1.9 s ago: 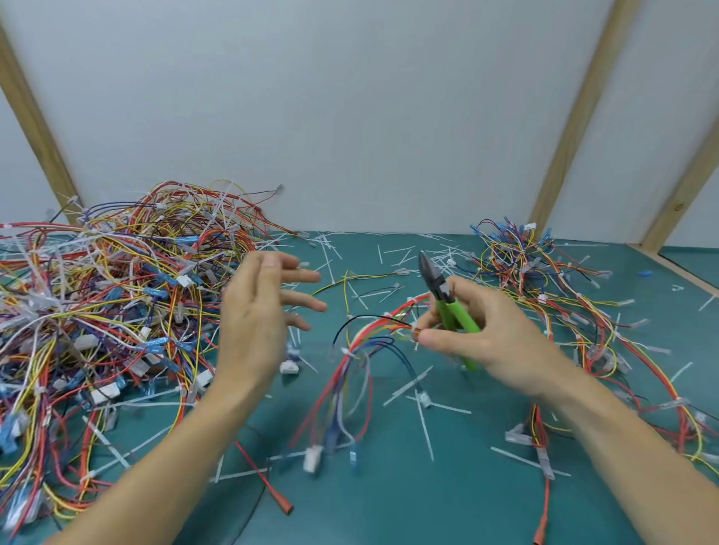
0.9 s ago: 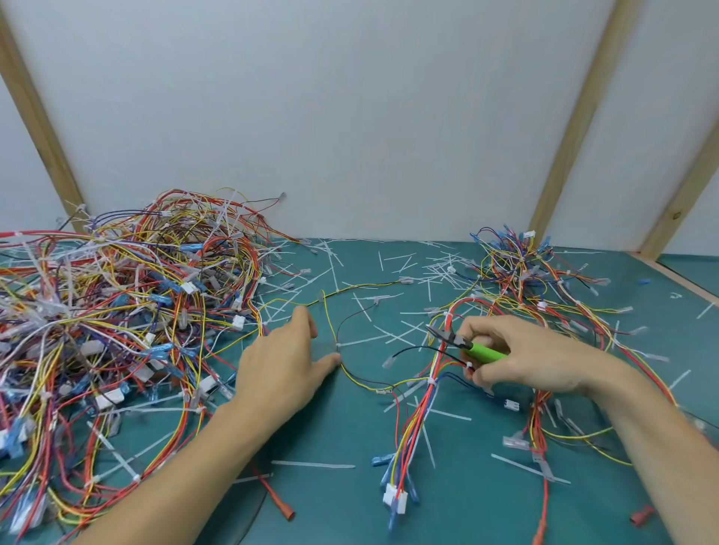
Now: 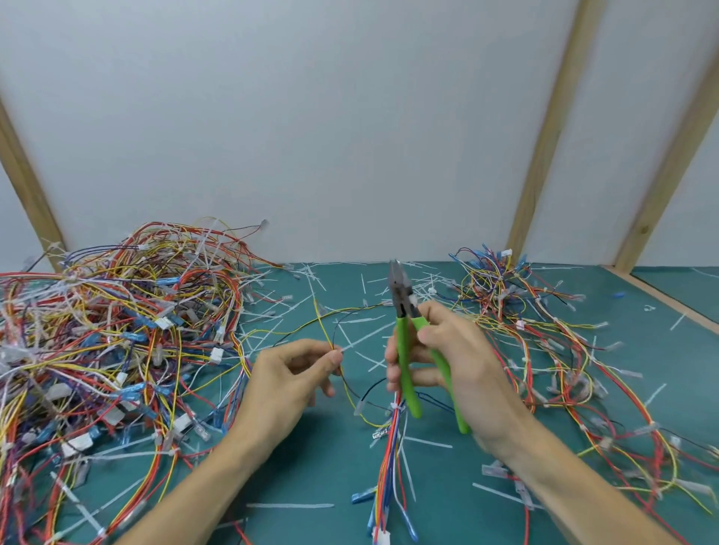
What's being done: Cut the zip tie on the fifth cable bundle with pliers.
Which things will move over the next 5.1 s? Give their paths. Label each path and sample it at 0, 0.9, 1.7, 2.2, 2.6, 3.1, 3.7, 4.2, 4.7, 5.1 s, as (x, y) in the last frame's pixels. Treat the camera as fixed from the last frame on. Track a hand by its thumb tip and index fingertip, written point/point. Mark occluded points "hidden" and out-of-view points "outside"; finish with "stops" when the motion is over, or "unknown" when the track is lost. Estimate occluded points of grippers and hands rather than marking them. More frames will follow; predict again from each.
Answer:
green-handled cutting pliers: (411, 331) (383, 371) (376, 377) (378, 379) (374, 376) (372, 375) (371, 374) (371, 373) (393, 353) (388, 339)
multicolored cable bundle with connectors: (402, 388) (406, 394) (403, 403) (412, 401) (414, 400) (416, 400) (417, 402) (420, 402) (413, 402) (386, 399)
left hand: (338, 354)/(339, 359) (325, 340)/(322, 344) (328, 345)/(325, 346) (328, 347)/(326, 353) (329, 347)/(327, 359) (330, 349)/(327, 361) (330, 349)/(328, 360) (329, 351)/(328, 360) (323, 340)/(324, 376) (384, 379)/(383, 396)
right hand: (416, 334)/(401, 339) (381, 364)/(377, 381) (378, 366)/(373, 386) (377, 370)/(381, 396) (375, 370)/(383, 398) (374, 372)/(384, 399) (376, 371)/(387, 399) (373, 371)/(385, 396) (388, 341)/(392, 364) (402, 331)/(366, 333)

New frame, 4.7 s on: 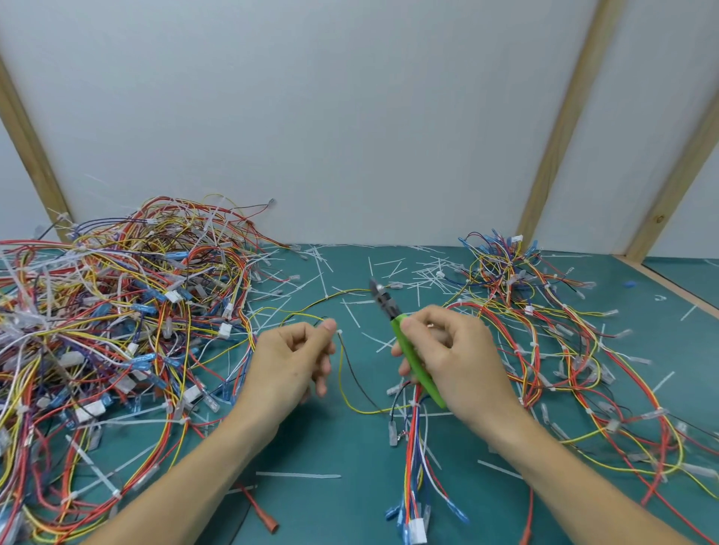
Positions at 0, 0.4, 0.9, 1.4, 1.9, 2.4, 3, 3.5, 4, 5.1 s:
green-handled cutting pliers: (402, 331) (399, 317) (335, 307) (362, 322) stops
multicolored cable bundle with connectors: (421, 380) (395, 376) (398, 378) (411, 375) (395, 369) (403, 369) (398, 353) (379, 335) (397, 342) (331, 334)
left hand: (332, 317)/(333, 353) (394, 356)/(392, 374) (318, 300)/(343, 338) (335, 358)/(307, 374) (341, 327)/(338, 273) (332, 323)/(341, 297) (384, 390)/(365, 389) (345, 346)/(331, 356) (349, 337)/(362, 344) (292, 289)/(304, 286)
right hand: (399, 319)/(401, 342) (413, 310)/(376, 310) (371, 351)/(369, 363) (384, 320)/(392, 358) (337, 381)/(342, 369) (366, 344)/(370, 350) (391, 305)/(393, 310) (372, 342)/(367, 333) (386, 324)/(382, 346) (381, 347)/(380, 370)

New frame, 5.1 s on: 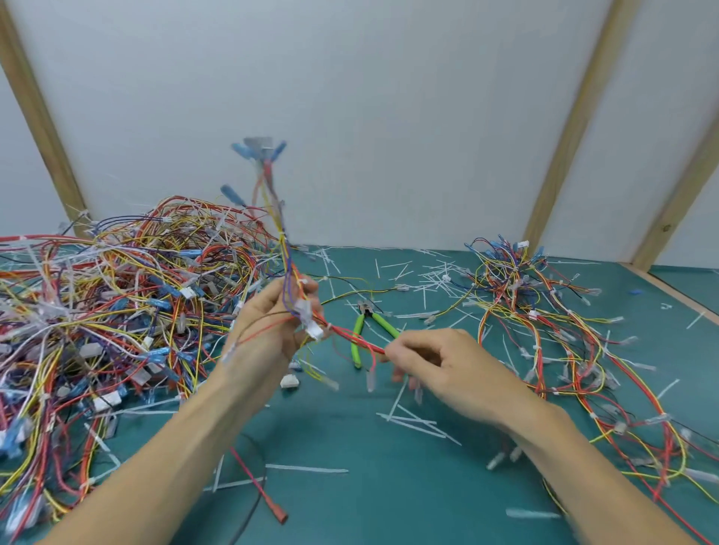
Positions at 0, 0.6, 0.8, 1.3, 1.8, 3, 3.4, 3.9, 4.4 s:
multicolored cable bundle with connectors: (340, 333) (363, 276) (368, 290) (346, 303) (338, 321) (416, 346) (426, 332) (476, 321) (599, 371)
left hand: (304, 289)/(316, 285) (320, 292)/(341, 291) (362, 322)/(376, 313) (280, 273)/(302, 271) (276, 273)/(292, 281) (384, 352)/(389, 341) (379, 381)/(397, 366) (459, 353)/(463, 359) (694, 470)/(660, 485)
right hand: (388, 346)/(387, 369) (429, 311)/(421, 326) (413, 321)/(399, 338) (419, 327)/(409, 386) (412, 365)/(411, 382) (452, 317)/(451, 296) (489, 280)/(477, 281) (531, 234)/(522, 237) (578, 289)/(572, 284)

